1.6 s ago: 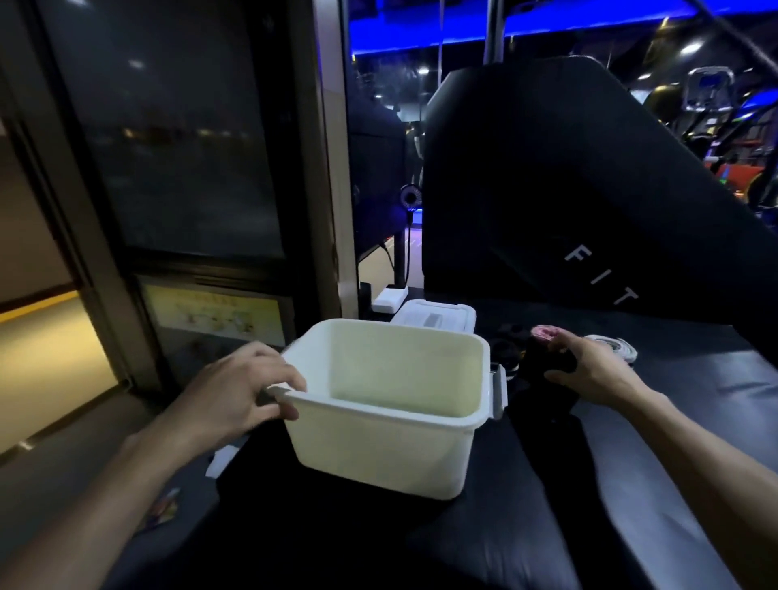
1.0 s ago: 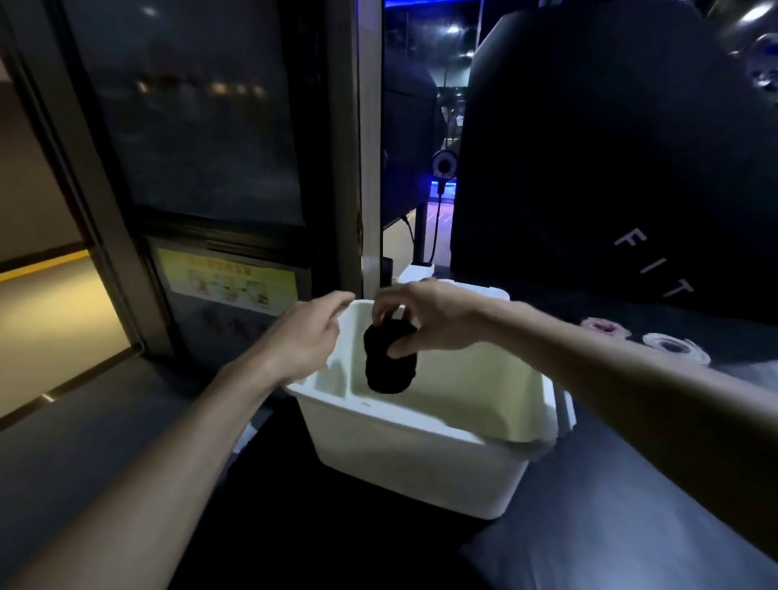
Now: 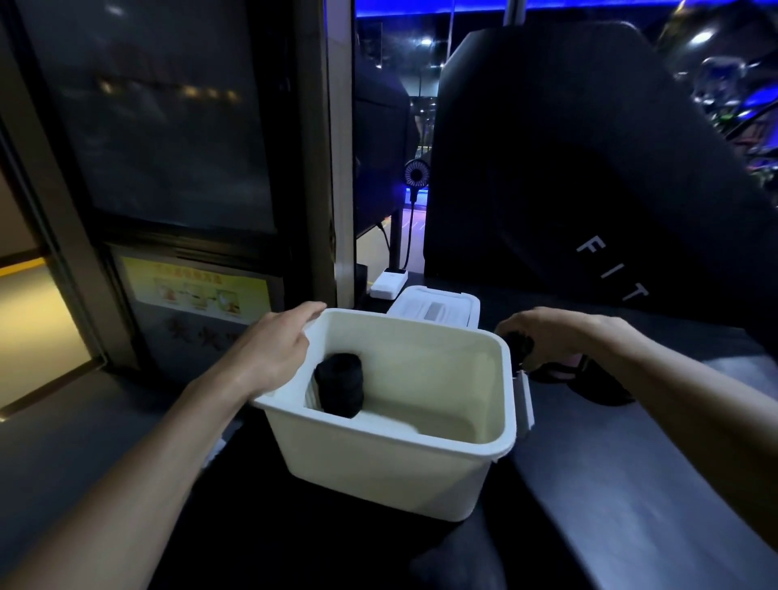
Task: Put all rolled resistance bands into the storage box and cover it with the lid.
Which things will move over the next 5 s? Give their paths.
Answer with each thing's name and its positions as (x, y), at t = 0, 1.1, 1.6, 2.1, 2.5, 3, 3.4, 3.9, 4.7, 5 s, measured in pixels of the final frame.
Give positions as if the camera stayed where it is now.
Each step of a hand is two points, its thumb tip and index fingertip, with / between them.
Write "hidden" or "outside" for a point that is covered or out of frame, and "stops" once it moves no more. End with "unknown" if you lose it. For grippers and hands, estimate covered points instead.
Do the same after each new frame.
white plastic storage box: (389, 411) (389, 418) (391, 413) (389, 413) (389, 413) (389, 415) (409, 406) (427, 401) (422, 411) (423, 409)
black rolled band with white stripes: (517, 349) (379, 392) (386, 393) stops
black rolled band with orange stripe: (524, 339) (524, 339) (524, 339) (520, 349) (441, 291) (425, 406) (461, 391) stops
pink rolled band: (564, 366) (564, 366) (564, 366) (564, 366) (564, 366) (564, 366) (564, 366) (564, 347) (355, 377) (356, 389)
left hand: (296, 328)/(321, 297) (295, 329)/(322, 297) (296, 327)/(321, 296) (294, 327)/(323, 298) (296, 328)/(325, 300) (296, 328)/(324, 300) (312, 327)/(336, 299) (330, 324)/(354, 297) (328, 315)/(350, 303) (329, 315)/(351, 305)
right hand: (534, 371)/(495, 353) (392, 391)/(368, 361) (488, 312)/(490, 306) (510, 343)/(506, 329) (449, 270)/(442, 251) (426, 401)/(426, 385) (503, 292)/(499, 300) (544, 345)/(553, 331) (372, 399)/(355, 369) (384, 386)/(368, 396)

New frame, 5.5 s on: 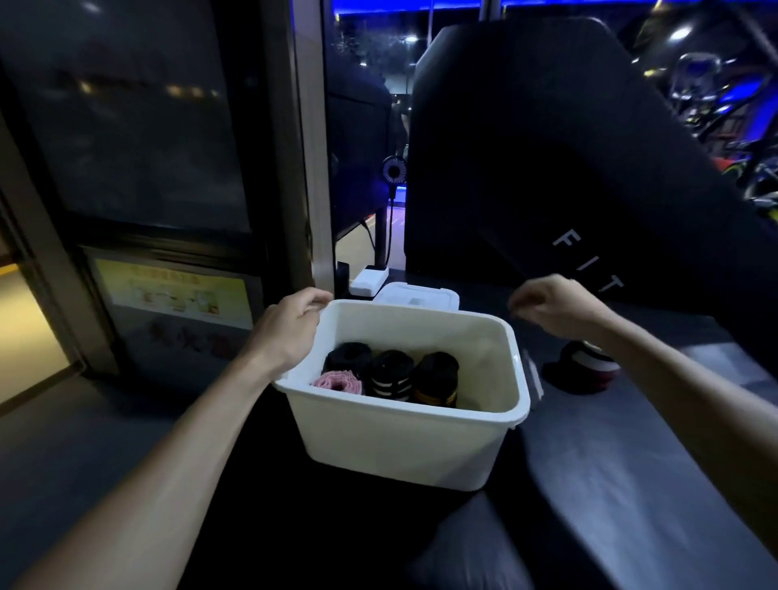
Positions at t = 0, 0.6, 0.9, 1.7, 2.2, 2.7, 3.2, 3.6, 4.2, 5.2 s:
white plastic storage box: (405, 394) (437, 394) (435, 396) (436, 398) (573, 379) (574, 363) (578, 375) (590, 405) stops
white box lid with grey handle: (417, 298) (417, 298) (417, 298) (417, 298) (417, 298) (417, 298) (406, 314) (512, 203) (603, 331) (584, 342)
white and dark red rolled band: (590, 364) (572, 332) (478, 311) (545, 374) (545, 374) (545, 374) (545, 374) hidden hidden hidden
left hand: (308, 312)/(331, 299) (336, 311)/(355, 297) (337, 309)/(357, 295) (335, 310)/(359, 299) (454, 295)/(475, 283) (386, 329)/(347, 333) (361, 323)/(352, 321) (370, 228)/(378, 233) (477, 313)/(480, 301) (478, 319)/(430, 305)
right hand: (524, 314)/(514, 315) (562, 320)/(561, 301) (488, 294)/(470, 277) (439, 378)/(449, 400) (570, 378)/(576, 394) (565, 375)/(564, 387) (566, 379)/(574, 391) (735, 280)/(680, 298) (714, 360)/(712, 411) (676, 362)/(687, 340)

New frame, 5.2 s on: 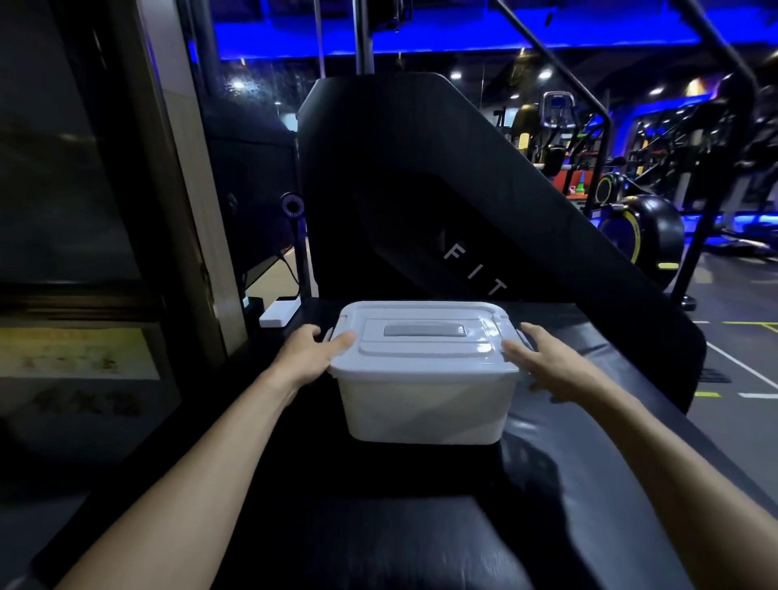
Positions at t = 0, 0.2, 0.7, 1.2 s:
white plastic storage box: (425, 392) (425, 392) (426, 391) (426, 347)
white box lid with grey handle: (425, 337) (424, 339) (423, 335) (426, 310)
left hand: (353, 331)/(318, 325) (351, 327)/(321, 307) (394, 364)/(374, 323) (383, 336)/(374, 317)
right hand: (502, 342)/(517, 324) (501, 343)/(528, 300) (466, 355)/(476, 336) (466, 324)/(471, 320)

